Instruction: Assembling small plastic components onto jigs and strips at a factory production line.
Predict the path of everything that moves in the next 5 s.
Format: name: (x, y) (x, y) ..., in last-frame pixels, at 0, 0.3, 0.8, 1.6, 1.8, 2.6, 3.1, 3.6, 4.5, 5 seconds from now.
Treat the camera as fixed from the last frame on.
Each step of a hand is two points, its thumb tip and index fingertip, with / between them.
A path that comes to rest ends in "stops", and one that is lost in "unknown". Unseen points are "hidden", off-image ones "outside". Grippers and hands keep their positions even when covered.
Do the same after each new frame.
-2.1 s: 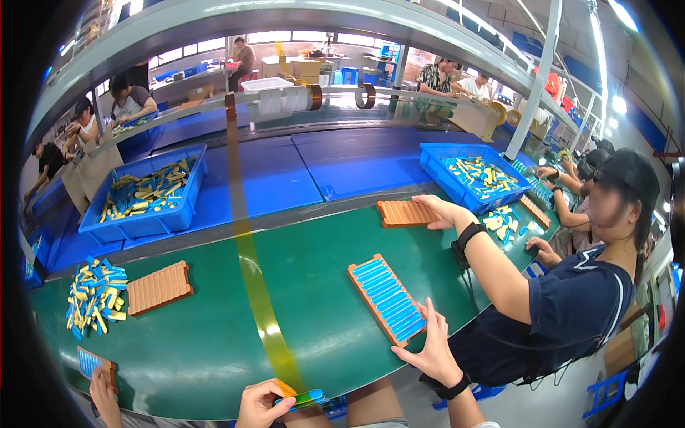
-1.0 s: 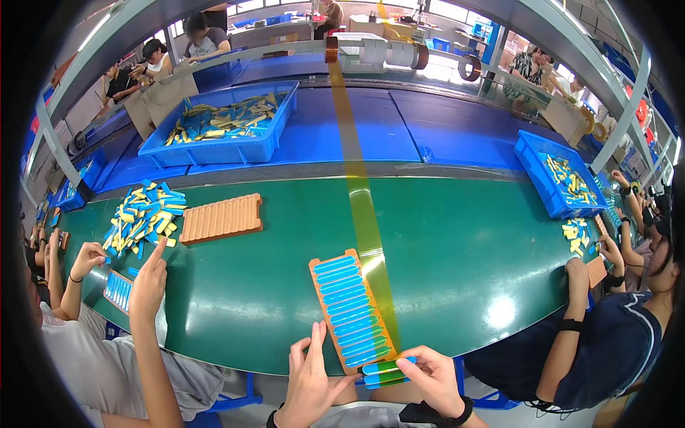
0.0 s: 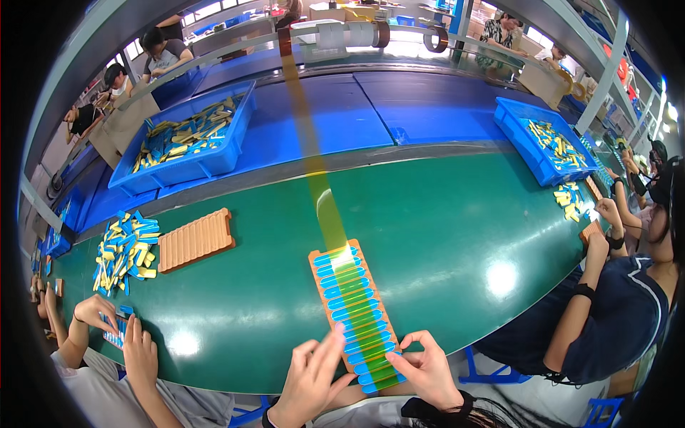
orange ridged plastic jig: (354, 305) (354, 305) (354, 305) (354, 305) (354, 305) (354, 305) (354, 305) (376, 331) (476, 167) (476, 167)
orange ridged plastic jig: (117, 332) (117, 332) (117, 332) (117, 332) (117, 332) (117, 332) (117, 332) (117, 332) (193, 291) (304, 310)
amber tape strip with blue plastic pieces: (379, 372) (379, 372) (374, 363) (355, 314) (354, 305) (364, 309) (361, 306) (321, 321) (328, 318) (357, 319)
left hand: (349, 377)/(340, 336) (350, 382)/(367, 373) (344, 378)/(362, 365) (324, 311)/(313, 279) (318, 190)/(305, 195) (328, 213)/(330, 214) (331, 221)/(308, 222) (236, 343)/(196, 306) (222, 337)/(168, 318) (349, 346)/(280, 320)
right hand: (390, 358)/(404, 347) (390, 358)/(403, 347) (418, 346)/(427, 337) (365, 344)/(375, 322) (363, 346)/(376, 330) (321, 239)/(335, 227) (382, 236)/(394, 218) (332, 300)/(332, 247) (314, 260)/(337, 247) (363, 221)/(350, 232)

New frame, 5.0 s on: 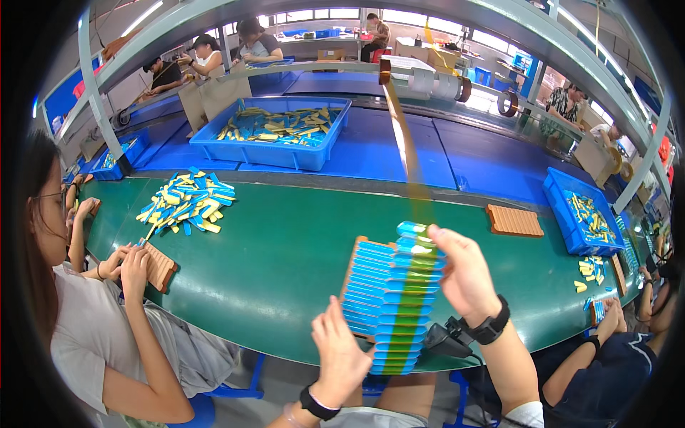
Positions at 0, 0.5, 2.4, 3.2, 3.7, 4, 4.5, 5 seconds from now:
orange ridged plastic jig: (367, 289) (391, 295) (412, 312) (412, 312) (412, 312) (412, 312) (403, 330) (310, 227)
amber tape strip with blue plastic pieces: (410, 302) (395, 389) (397, 350) (398, 309) (401, 327) (403, 320) (442, 304) (428, 312)
left hand: (378, 343)/(331, 301) (366, 348)/(361, 320) (371, 387)/(369, 388) (394, 221)/(400, 227) (398, 240)/(401, 245) (390, 214)/(401, 229) (394, 317)/(426, 303) (291, 240)/(314, 210)
right hand: (433, 233)/(421, 239) (398, 387)/(398, 379) (410, 355)/(426, 344) (391, 349)/(410, 337) (387, 252)/(402, 248) (422, 257)/(436, 251) (472, 245)/(452, 243) (450, 257)/(432, 258)

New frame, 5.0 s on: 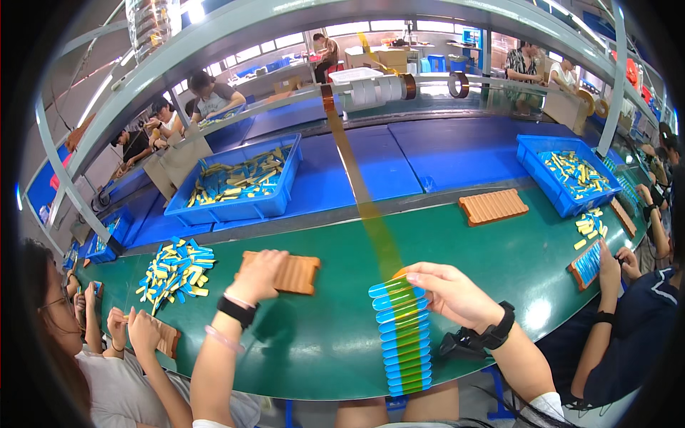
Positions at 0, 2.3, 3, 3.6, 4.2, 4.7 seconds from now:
orange ridged plastic jig: (281, 273) (249, 253) stops
orange ridged plastic jig: (588, 265) (501, 295) (357, 350) (363, 344) (379, 330) (378, 331)
amber tape strip with blue plastic pieces: (404, 334) (355, 398) (323, 407) (398, 397) (394, 390) (396, 390)
left hand: (272, 286)/(285, 253) (349, 399)/(340, 398) (311, 401)/(312, 405) (367, 404)/(335, 354) (372, 399)/(352, 344) (372, 400)/(368, 400)
right hand: (413, 275)/(396, 278) (492, 347)/(534, 305) (368, 402)/(382, 378) (410, 388)/(403, 380) (411, 382)/(422, 373) (411, 382)/(423, 377)

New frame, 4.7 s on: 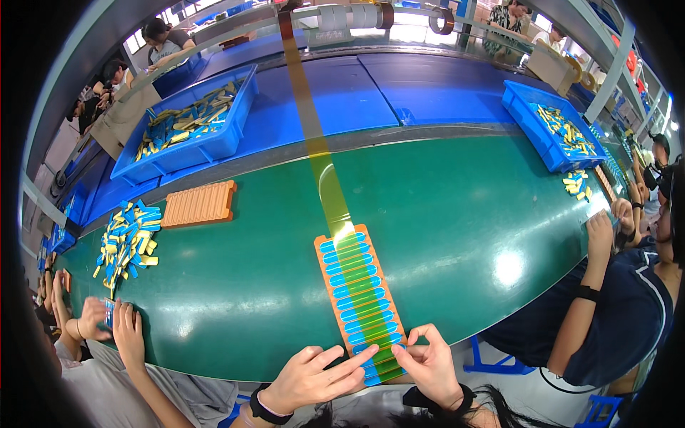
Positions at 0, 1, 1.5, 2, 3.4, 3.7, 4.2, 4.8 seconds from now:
orange ridged plastic jig: (361, 293) (361, 293) (361, 293) (361, 293) (411, 238) (477, 158) (496, 148) (496, 148)
amber tape strip with blue plastic pieces: (380, 360) (361, 313) (357, 295) (363, 305) (316, 289) (310, 292) (336, 304) (363, 346)
left hand: (353, 372)/(350, 373) (349, 369)/(354, 366) (327, 179)/(334, 186) (327, 191)/(336, 194) (287, 236)/(296, 223) (286, 241)/(297, 230) (310, 241)/(312, 249) (347, 308)/(350, 316)
right hand: (396, 349)/(410, 343) (372, 333)/(384, 313) (368, 336)/(381, 317) (339, 261)/(353, 240) (377, 257)/(349, 232) (441, 183)/(431, 174) (366, 210)/(367, 220) (364, 300)/(369, 308)

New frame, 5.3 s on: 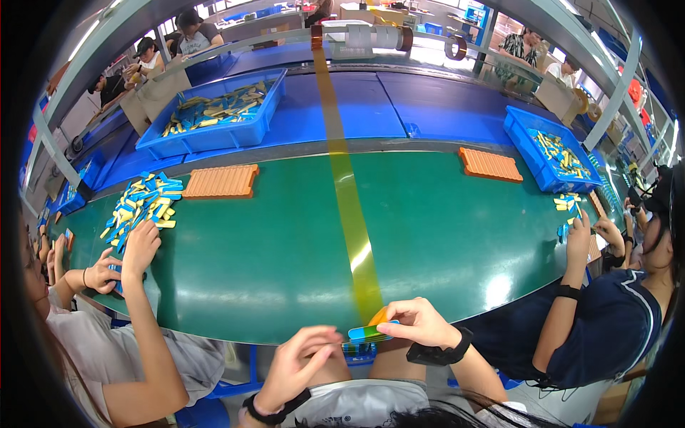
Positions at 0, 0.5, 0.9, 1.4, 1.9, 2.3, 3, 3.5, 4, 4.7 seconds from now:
orange ridged plastic jig: (118, 278) (118, 278) (118, 278) (118, 278) (118, 278) (118, 278) (266, 259) (325, 281) (350, 286) (355, 278)
amber tape strip with blue plastic pieces: (370, 332) (368, 337) (372, 336) (371, 333) (368, 331) (378, 334) (376, 338) (374, 364) (373, 361) (372, 352)
left hand: (326, 344)/(335, 340) (350, 340)/(364, 345) (349, 336)/(364, 340) (342, 332)/(357, 335) (333, 323)/(346, 323) (338, 348)/(343, 343) (280, 317)/(220, 281) (329, 345)/(294, 307) (350, 356)/(331, 324) (343, 360)/(341, 363)
right hand: (379, 331)/(379, 332) (377, 333)/(378, 334) (381, 330)/(381, 333) (380, 325)/(379, 328) (376, 325)/(376, 327) (382, 333)/(380, 329) (384, 335)/(378, 333) (380, 360)/(380, 359) (383, 354)/(393, 340) (384, 348)/(401, 342)

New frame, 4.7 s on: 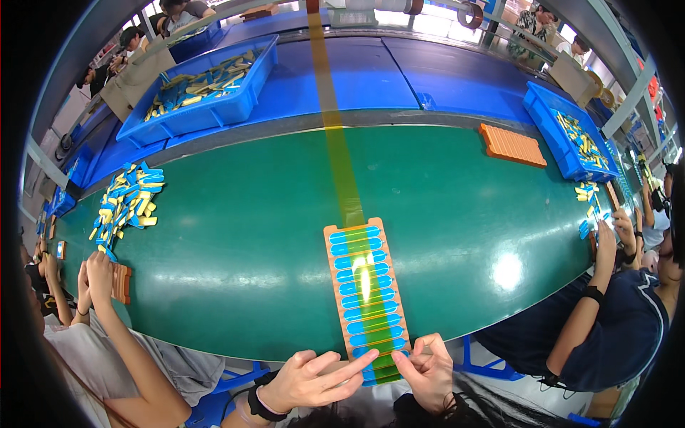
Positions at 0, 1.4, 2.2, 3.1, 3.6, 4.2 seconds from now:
orange ridged plastic jig: (366, 289) (366, 289) (366, 289) (366, 289) (366, 289) (353, 326)
amber tape strip with blue plastic pieces: (382, 363) (372, 309) (370, 293) (370, 299) (375, 294) (390, 287)
left hand: (350, 372)/(348, 378) (343, 377)/(357, 361) (311, 249)/(330, 213) (354, 175)/(361, 182) (352, 186)/(353, 177) (369, 286)/(410, 256)
right hand: (395, 357)/(414, 350) (378, 342)/(397, 328) (373, 350)/(392, 333) (347, 259)/(365, 240) (381, 204)/(396, 195) (454, 231)/(427, 193)

